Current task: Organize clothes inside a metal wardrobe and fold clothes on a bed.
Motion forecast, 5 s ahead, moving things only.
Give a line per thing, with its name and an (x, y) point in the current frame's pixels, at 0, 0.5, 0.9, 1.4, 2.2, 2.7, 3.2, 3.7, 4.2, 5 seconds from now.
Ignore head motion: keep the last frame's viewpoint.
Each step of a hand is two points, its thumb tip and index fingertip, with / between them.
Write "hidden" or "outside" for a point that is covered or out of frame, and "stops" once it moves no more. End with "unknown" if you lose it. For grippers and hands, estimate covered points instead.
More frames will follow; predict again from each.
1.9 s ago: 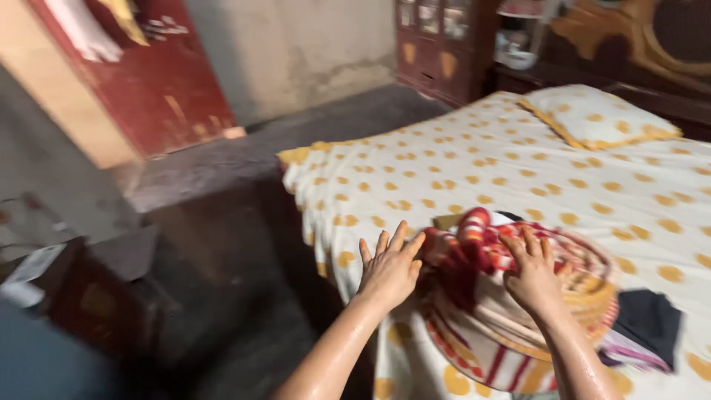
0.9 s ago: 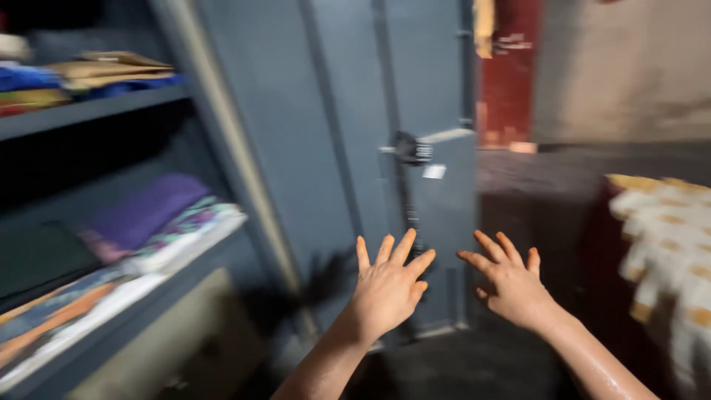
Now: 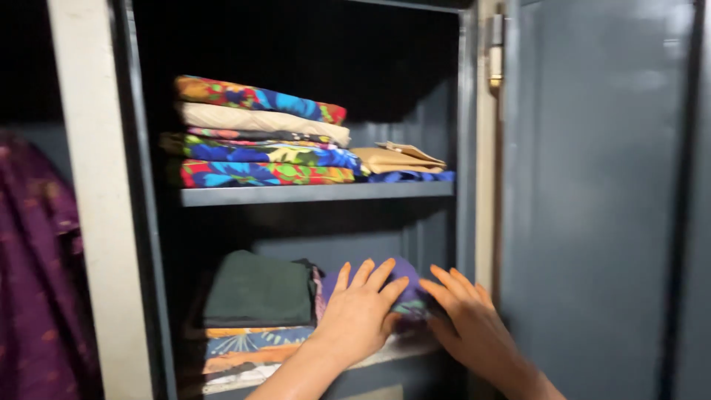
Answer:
folded tan bag: (398, 159) (398, 159) (398, 159) (398, 154) (400, 130) (362, 77) (222, 53) (214, 56) (241, 58) (241, 58)
left hand: (396, 320)/(403, 281) (325, 217)/(328, 173) (276, 130)/(290, 94) (290, 135)/(273, 96) (285, 132)/(270, 96) (283, 129)/(269, 94) (272, 130)/(258, 97) (272, 129)/(259, 95) (280, 128)/(270, 90) (280, 127)/(272, 92)
right hand: (433, 323)/(424, 280) (378, 198)/(380, 161) (411, 165)/(412, 120) (410, 171)/(410, 131) (419, 131)/(420, 123) (390, 90)/(379, 59) (250, 54)/(237, 43) (223, 74)/(220, 40) (354, 118)/(350, 94) (394, 171)/(413, 145)

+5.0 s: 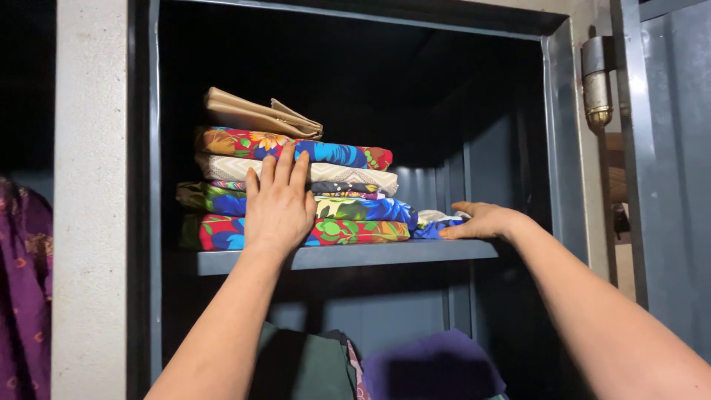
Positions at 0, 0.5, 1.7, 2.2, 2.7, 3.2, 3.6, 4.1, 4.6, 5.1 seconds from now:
blue and yellow plush animal backpack: (442, 224) (451, 213) (462, 203) (436, 212) outside outside outside hidden outside outside
left hand: (308, 193)/(301, 152) (306, 194)/(301, 154) (344, 211)/(391, 213) (327, 263)/(336, 257) (248, 162)/(269, 158) (234, 206)/(263, 206) (77, 264)/(118, 267) outside outside outside
right hand: (440, 238)/(456, 205) (477, 197)/(477, 188) (568, 144)/(423, 171) (504, 224)/(445, 227) (437, 334)/(426, 327) (312, 341)/(293, 312) outside outside outside outside

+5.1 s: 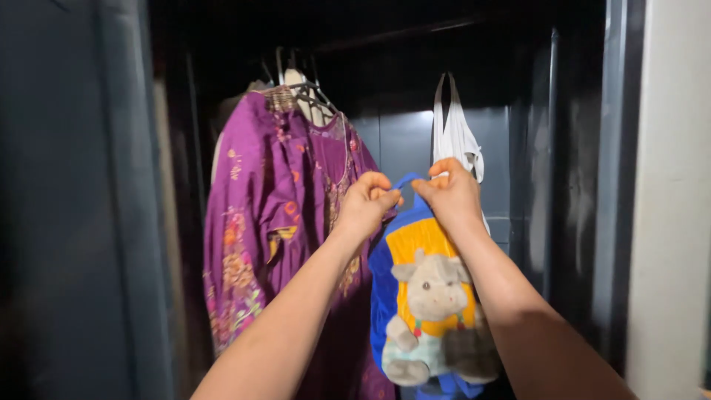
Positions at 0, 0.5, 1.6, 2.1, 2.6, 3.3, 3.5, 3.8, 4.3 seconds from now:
blue and yellow plush animal backpack: (431, 294) (412, 239) (462, 154) (456, 165) (443, 160) (423, 152) stops
left hand: (397, 197)/(389, 188) (408, 148)/(412, 144) (454, 76)/(452, 61) (453, 95)/(450, 78) (433, 145)/(431, 128) (409, 240)/(396, 178) (397, 258)/(392, 192) (391, 248)/(399, 193) (436, 301)/(475, 225)
right hand: (416, 184)/(431, 176) (425, 154)/(426, 148) (470, 87)/(469, 67) (468, 103)/(463, 82) (474, 163)/(473, 137) (409, 243)/(416, 210) (397, 268)/(401, 228) (400, 281)/(403, 233) (488, 333)/(500, 270)

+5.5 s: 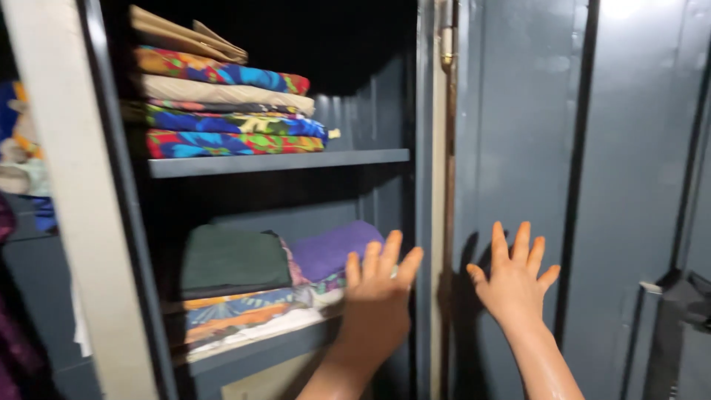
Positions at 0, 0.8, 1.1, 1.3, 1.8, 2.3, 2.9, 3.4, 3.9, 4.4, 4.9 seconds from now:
blue-grey metal wardrobe door: (594, 233) (615, 224) (613, 222) (608, 220) (593, 218) (580, 215) (572, 207) (591, 224) (566, 261) stops
left hand: (395, 289)/(412, 247) (490, 280)/(514, 245) (481, 276)/(506, 247) (482, 276)/(505, 247) (490, 281)/(500, 244) (491, 282)/(499, 255) (499, 279)/(496, 253) (503, 288)/(504, 256) (525, 345)/(525, 302) outside/(545, 368) outside
right hand: (471, 270)/(501, 227) (530, 276)/(557, 231) (560, 275)/(558, 227) (555, 273)/(558, 227) (540, 270)/(551, 224) (527, 269)/(544, 220) (524, 267)/(539, 218) (537, 300)/(551, 252) (550, 357)/(569, 310) outside outside

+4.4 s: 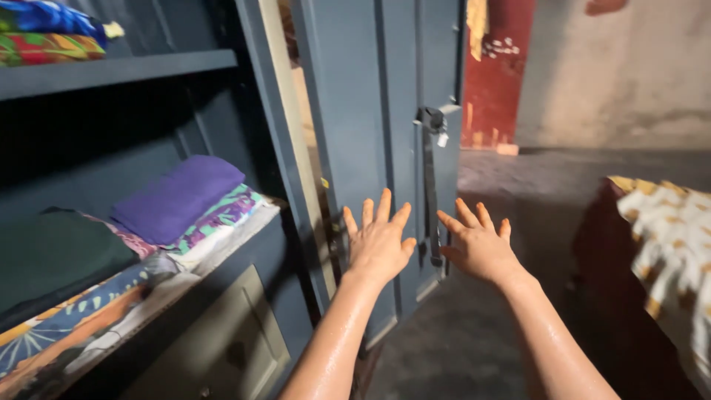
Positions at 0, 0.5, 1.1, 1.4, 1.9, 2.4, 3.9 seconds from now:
left hand: (409, 245)/(405, 205) (453, 279)/(449, 235) (649, 328)/(653, 281) outside outside outside outside
right hand: (443, 254)/(442, 213) (508, 303)/(506, 253) outside outside outside outside outside

